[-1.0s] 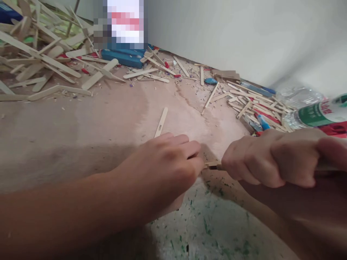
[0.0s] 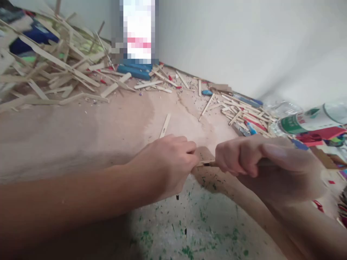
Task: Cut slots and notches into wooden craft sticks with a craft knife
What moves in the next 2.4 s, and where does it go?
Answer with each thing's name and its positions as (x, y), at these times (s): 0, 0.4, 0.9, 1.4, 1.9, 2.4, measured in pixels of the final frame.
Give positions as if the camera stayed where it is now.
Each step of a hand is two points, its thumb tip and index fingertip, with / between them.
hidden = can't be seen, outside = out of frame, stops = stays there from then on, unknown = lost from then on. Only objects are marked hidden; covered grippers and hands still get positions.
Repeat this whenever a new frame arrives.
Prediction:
craft knife with olive handle: (244, 163) (246, 171) (229, 166) (242, 166) (242, 161) hidden
left hand: (183, 164)/(182, 172) (186, 163)/(186, 171) (183, 163)/(185, 176) (185, 163)/(184, 175) (181, 164)/(185, 174) (181, 162)/(188, 178)
right hand: (278, 146)/(268, 180) (226, 163)/(233, 182) (218, 163)/(227, 180) (225, 167)/(214, 166) (224, 166)/(212, 165) unknown

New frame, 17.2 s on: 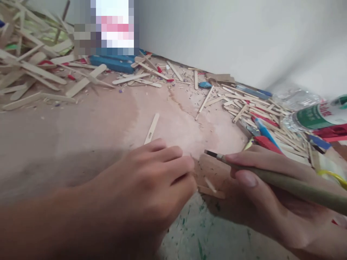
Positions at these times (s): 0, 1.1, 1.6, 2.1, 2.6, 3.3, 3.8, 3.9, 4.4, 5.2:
craft knife with olive handle: hidden hidden hidden (253, 200) (250, 200) (248, 191) (248, 194) (248, 194) (242, 193) (241, 192)
left hand: (186, 182)/(183, 197) (188, 183)/(180, 200) (170, 168)/(176, 193) (170, 169)/(178, 190) (177, 169)/(188, 186) (200, 215)/(196, 177) (200, 215)/(198, 173) (200, 216)/(197, 173) (203, 214)/(196, 179) (203, 212)/(195, 179)

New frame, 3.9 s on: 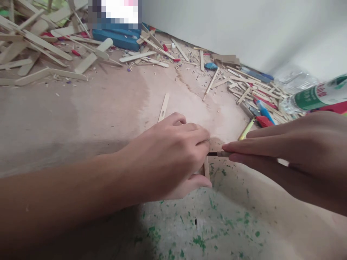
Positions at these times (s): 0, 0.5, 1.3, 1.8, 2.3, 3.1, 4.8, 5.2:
craft knife with olive handle: (255, 157) (250, 156) (247, 158) (247, 157) (250, 158) (257, 164) hidden (238, 168)
left hand: (209, 181)/(206, 148) (212, 180)/(205, 154) (212, 178)/(204, 154) (216, 177)/(207, 149) (213, 176)/(209, 146) (195, 147)/(195, 164) (204, 160)/(192, 173) (197, 158)/(191, 172)
right hand: (233, 155)/(220, 160) (236, 153)/(236, 167) (245, 156)/(222, 154) (235, 160)/(215, 156) (228, 157)/(212, 154) (241, 161)/(216, 157) unknown

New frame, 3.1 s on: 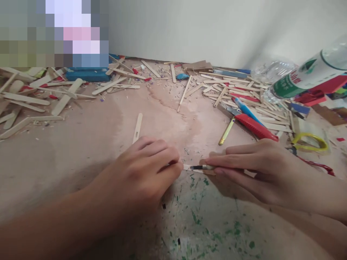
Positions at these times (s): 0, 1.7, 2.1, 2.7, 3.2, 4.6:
craft knife with olive handle: (230, 170) hidden (214, 175) (219, 173) (223, 171) hidden
wooden craft stick: (187, 168) (190, 174) (189, 174) (188, 174) (188, 174) (181, 160)
left hand: (168, 162)/(175, 177) (180, 173)/(173, 187) (176, 171)/(173, 185) (173, 170)/(172, 186) (169, 172)/(176, 186) (166, 156)/(160, 175)

